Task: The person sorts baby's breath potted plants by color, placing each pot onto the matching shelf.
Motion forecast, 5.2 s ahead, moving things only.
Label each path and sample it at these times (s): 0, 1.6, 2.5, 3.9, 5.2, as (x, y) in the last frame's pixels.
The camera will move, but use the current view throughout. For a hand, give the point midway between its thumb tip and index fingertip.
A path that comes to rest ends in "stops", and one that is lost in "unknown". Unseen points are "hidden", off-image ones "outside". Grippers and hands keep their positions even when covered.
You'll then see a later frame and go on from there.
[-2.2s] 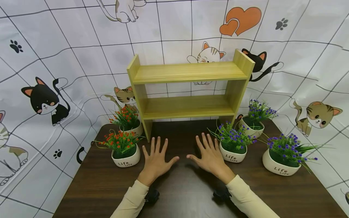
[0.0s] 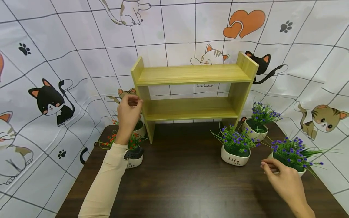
white pot of purple flowers: (288, 159) (288, 159) (285, 162) (286, 135) (244, 112)
right hand: (259, 162) (292, 161) (281, 159) (282, 138) (242, 120)

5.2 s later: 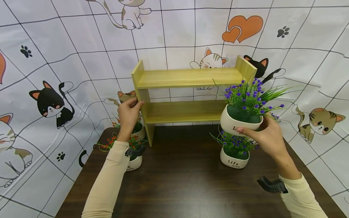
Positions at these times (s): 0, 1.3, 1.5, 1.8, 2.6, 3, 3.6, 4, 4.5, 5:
white pot of purple flowers: (243, 114) (183, 112) (178, 112) (172, 111) (163, 109) (162, 108) (160, 106) stops
right hand: (241, 123) (184, 115) (180, 114) (173, 113) (164, 110) (162, 109) (162, 106) (161, 105) (162, 104) (168, 103)

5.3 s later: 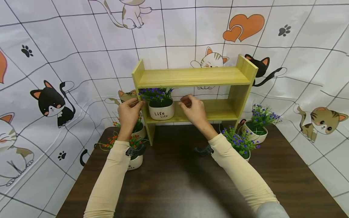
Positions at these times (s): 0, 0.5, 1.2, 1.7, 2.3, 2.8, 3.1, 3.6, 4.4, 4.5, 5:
right hand: (177, 102) (197, 98) (233, 100) (249, 108) (257, 128) (253, 144) (249, 148) (242, 153) (239, 154) stops

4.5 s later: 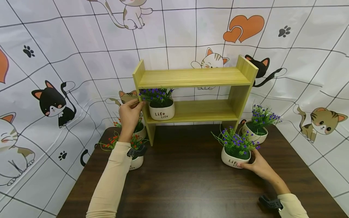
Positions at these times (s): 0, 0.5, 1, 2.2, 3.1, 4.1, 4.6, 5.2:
white pot of purple flowers: (237, 153) (236, 151) (234, 144) (220, 128) (209, 119) (198, 111) (194, 108) (191, 106)
right hand: (240, 154) (239, 153) (237, 147) (224, 132) (213, 127) (202, 113) (198, 109) (195, 106)

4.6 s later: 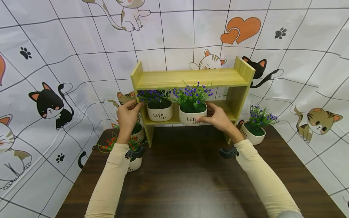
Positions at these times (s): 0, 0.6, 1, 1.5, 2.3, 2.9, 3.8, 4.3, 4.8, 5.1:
white pot of purple flowers: (193, 109) (190, 107) (188, 106) stops
right hand: (196, 110) (193, 107) (191, 106) (190, 105) (190, 104) (191, 104) (204, 101) (212, 104) (223, 109) (232, 113)

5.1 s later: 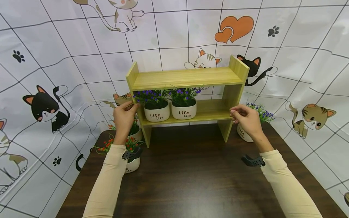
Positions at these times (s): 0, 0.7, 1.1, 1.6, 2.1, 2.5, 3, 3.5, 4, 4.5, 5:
white pot of purple flowers: (246, 132) (246, 132) (246, 132) (246, 132) (251, 127) (251, 127) (251, 127) (252, 128) (256, 126) (258, 124) (258, 121)
right hand: (228, 111) (248, 118) (254, 123) (257, 127) (254, 128) (251, 130) (250, 130) (253, 130) (256, 128) (258, 125) (259, 122)

